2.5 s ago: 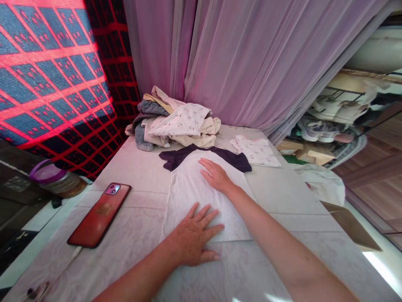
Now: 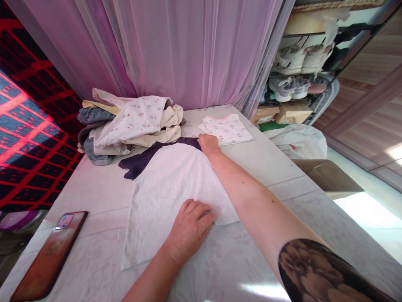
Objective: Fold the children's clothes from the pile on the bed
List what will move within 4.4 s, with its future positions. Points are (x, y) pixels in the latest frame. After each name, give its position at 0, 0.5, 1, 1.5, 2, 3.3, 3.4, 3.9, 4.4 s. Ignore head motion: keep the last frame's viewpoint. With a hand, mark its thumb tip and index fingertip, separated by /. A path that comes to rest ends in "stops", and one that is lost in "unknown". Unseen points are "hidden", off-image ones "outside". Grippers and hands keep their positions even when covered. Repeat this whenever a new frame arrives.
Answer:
left hand: (212, 223)/(217, 220) (214, 229)/(220, 221) (212, 231)/(219, 220) (209, 232)/(220, 222) (211, 234)/(221, 220) (197, 217)/(198, 198) (188, 217)/(187, 197) (146, 189)/(146, 180) (138, 161)/(131, 158)
right hand: (198, 140)/(199, 138) (213, 189)/(203, 193) (220, 194)/(207, 193) (218, 162)/(216, 162) (216, 156)/(216, 155) (213, 188)/(210, 175) (211, 189)/(209, 176) (202, 193)/(201, 178) (201, 195)/(201, 179)

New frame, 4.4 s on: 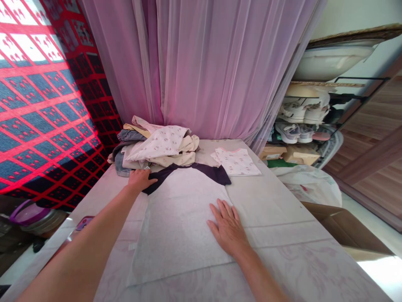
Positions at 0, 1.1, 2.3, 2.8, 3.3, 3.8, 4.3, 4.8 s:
left hand: (156, 178)/(150, 173) (171, 188)/(171, 180) (171, 189)/(171, 180) (171, 219)/(172, 206) (164, 254)/(164, 229) (149, 257)/(150, 235) (136, 263)/(136, 245) (135, 266)/(132, 259)
right hand: (210, 221)/(210, 205) (222, 178)/(223, 179) (213, 178)/(211, 173) (206, 216)/(205, 203) (220, 232)/(218, 216) (233, 237)/(231, 224) (241, 245)/(238, 230) (240, 244)/(239, 230)

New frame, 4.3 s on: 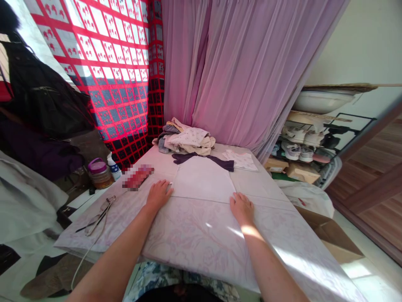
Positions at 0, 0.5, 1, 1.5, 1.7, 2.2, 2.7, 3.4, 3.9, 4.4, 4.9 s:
white children's T-shirt with navy sleeves: (203, 177) (203, 177) (203, 177) (203, 179) (204, 178) (207, 177) (209, 178) stops
left hand: (172, 189)/(171, 184) (171, 190)/(169, 188) (173, 193)/(169, 195) (173, 195)/(170, 192) (174, 196)/(170, 193) (183, 190)/(182, 192) (199, 196)/(198, 196) (199, 193)/(198, 184) (194, 190)/(197, 183) (199, 193)/(200, 185) (200, 194)/(200, 184)
right hand: (233, 198)/(233, 194) (233, 198)/(233, 194) (223, 187)/(222, 182) (176, 158)/(177, 156) (177, 160)/(177, 159) (194, 158)/(193, 157) unknown

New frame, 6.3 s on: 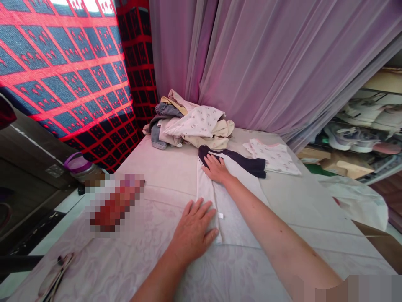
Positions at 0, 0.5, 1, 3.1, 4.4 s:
left hand: (217, 231)/(217, 212) (216, 231)/(217, 212) (213, 229)/(215, 211) (224, 152)/(219, 148) (226, 164)/(229, 160)
right hand: (203, 164)/(204, 156) (212, 161)/(212, 156) (255, 176)/(258, 177) (238, 230)/(236, 231) (239, 228)/(242, 234)

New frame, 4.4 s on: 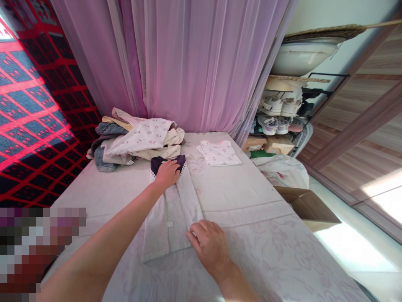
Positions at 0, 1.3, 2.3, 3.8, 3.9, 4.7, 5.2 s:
left hand: (177, 172)/(181, 167) (161, 168)/(164, 163) (187, 208)/(181, 194) (164, 175)/(167, 169) (160, 173)/(166, 169) (163, 174)/(167, 170) (160, 172)/(163, 167)
right hand: (188, 232)/(191, 236) (182, 242)/(184, 244) (187, 238)/(187, 232) (172, 173)/(175, 163) (172, 174)/(174, 163) (167, 190)/(165, 178) (182, 182)/(177, 177)

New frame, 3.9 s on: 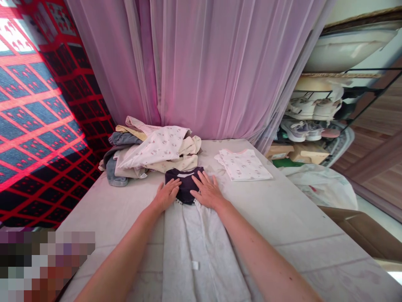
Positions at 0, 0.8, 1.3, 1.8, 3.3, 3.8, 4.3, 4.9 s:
white children's T-shirt with navy sleeves: (192, 229) (192, 229) (192, 229) (192, 229) (197, 259) (207, 278) (196, 224) (193, 232)
left hand: (177, 188)/(183, 183) (180, 190)/(184, 184) (177, 188)/(180, 181) (180, 293)/(182, 271) outside/(178, 301) (178, 248)/(177, 240) (171, 197)/(170, 194) (191, 217)/(187, 202)
right hand: (191, 191)/(192, 177) (188, 212)/(183, 196) (206, 203)/(198, 195) (220, 260)/(214, 240) (255, 292)/(235, 285) (229, 231)/(218, 221) (207, 191)/(204, 179) (197, 215)/(196, 201)

